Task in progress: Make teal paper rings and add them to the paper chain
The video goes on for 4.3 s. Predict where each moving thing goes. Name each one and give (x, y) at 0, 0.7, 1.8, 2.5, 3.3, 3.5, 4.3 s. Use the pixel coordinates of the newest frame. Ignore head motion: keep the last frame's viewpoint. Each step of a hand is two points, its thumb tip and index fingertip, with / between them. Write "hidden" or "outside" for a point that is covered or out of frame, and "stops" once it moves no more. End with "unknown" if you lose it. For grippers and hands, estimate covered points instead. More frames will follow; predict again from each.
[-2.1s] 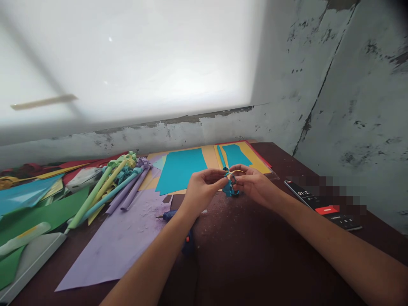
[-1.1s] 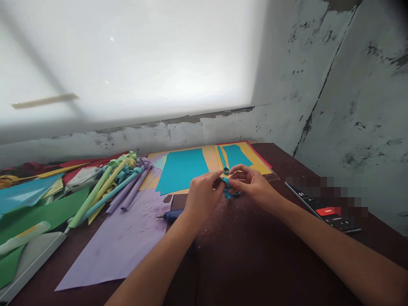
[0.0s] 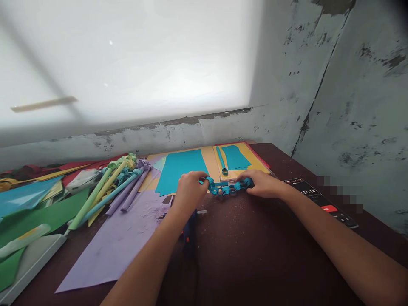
teal paper chain: (229, 189) (234, 184) (237, 182) (243, 186) stops
left hand: (205, 180)/(211, 179) (203, 191)/(208, 190) (215, 187)/(216, 185) (216, 199)/(220, 190) (213, 190)/(214, 194) (211, 188)/(212, 192) (213, 195)/(213, 194)
right hand: (251, 188)/(236, 182) (262, 179)/(249, 174) (266, 180)/(257, 177) (274, 180)/(260, 177) (274, 181)/(261, 175) (273, 180)/(260, 173) (267, 179)/(261, 175)

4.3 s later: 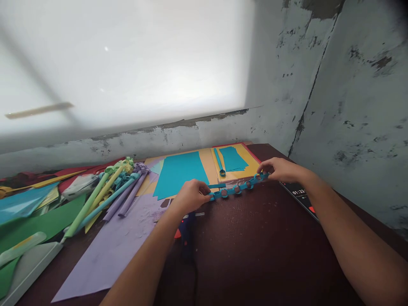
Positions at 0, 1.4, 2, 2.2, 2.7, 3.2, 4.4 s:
teal paper chain: (240, 187) (241, 184) (251, 177) stops
teal paper strip: (217, 186) (217, 186) (210, 184) (218, 183) (220, 179) (221, 187) (227, 191)
left hand: (211, 197)/(210, 196) (218, 196)/(219, 190) (204, 185)/(205, 187) (210, 181)/(213, 182) (220, 178)/(219, 174) (214, 184)/(220, 180) (221, 184)/(226, 181)
right hand: (264, 180)/(258, 176) (268, 174)/(261, 165) (236, 176)/(229, 173) (228, 181)/(222, 172) (223, 181)/(222, 190) (220, 188)/(226, 197) (223, 186)/(226, 200)

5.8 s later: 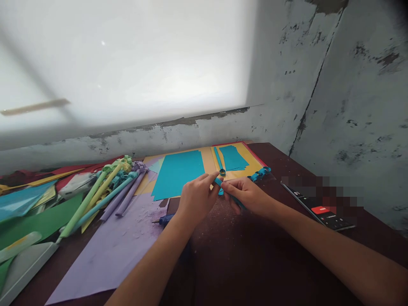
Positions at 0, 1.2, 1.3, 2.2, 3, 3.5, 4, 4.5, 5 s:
teal paper strip: (226, 189) (236, 199) (236, 200) (233, 199) (224, 189) (218, 183) stops
left hand: (218, 182)/(221, 175) (219, 186)/(225, 177) (219, 186)/(226, 178) (219, 186)/(225, 184) (219, 185)/(221, 189) (217, 179)/(217, 188) (219, 180)/(219, 191) (217, 180)/(219, 181) (219, 181)/(220, 185)

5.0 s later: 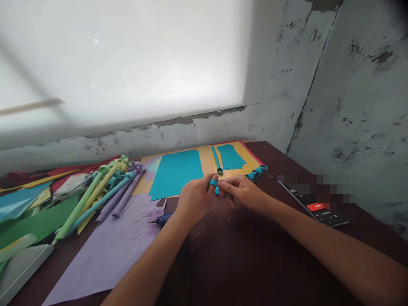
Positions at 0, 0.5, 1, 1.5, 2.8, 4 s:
left hand: (216, 181)/(217, 184) (215, 182)/(220, 193) (213, 180)/(215, 172) (212, 183)/(214, 168) (218, 182)/(223, 183) (214, 183)/(217, 168)

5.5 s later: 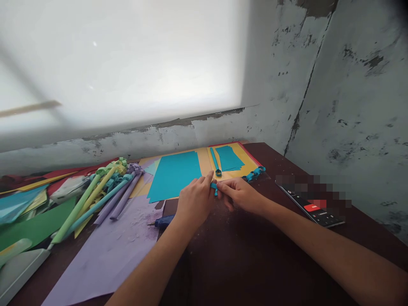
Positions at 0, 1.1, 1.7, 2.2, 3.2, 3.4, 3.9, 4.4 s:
teal paper strip: (214, 186) (216, 186) (220, 200) (215, 187) (211, 181) (204, 185) (226, 200) (231, 204)
left hand: (211, 187)/(213, 174) (215, 186)/(219, 180) (217, 185)/(222, 185) (214, 187)/(218, 176) (218, 177)/(227, 172) (217, 177)/(217, 169) (223, 183)/(222, 181) (226, 187)/(224, 184)
right hand: (213, 184)/(220, 200) (215, 184)/(221, 202) (214, 184)/(225, 207) (215, 184)/(223, 201) (216, 187)/(216, 187) (216, 183)/(219, 184) (221, 182)/(222, 181) (224, 186)/(226, 185)

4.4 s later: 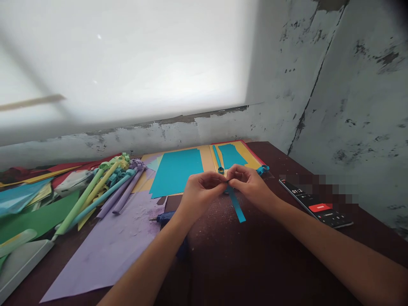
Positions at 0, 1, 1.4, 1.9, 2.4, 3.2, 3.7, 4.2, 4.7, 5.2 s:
teal paper strip: (235, 201) (227, 201) (227, 201) (228, 200) (229, 198) (231, 196) (230, 194) (229, 192) stops

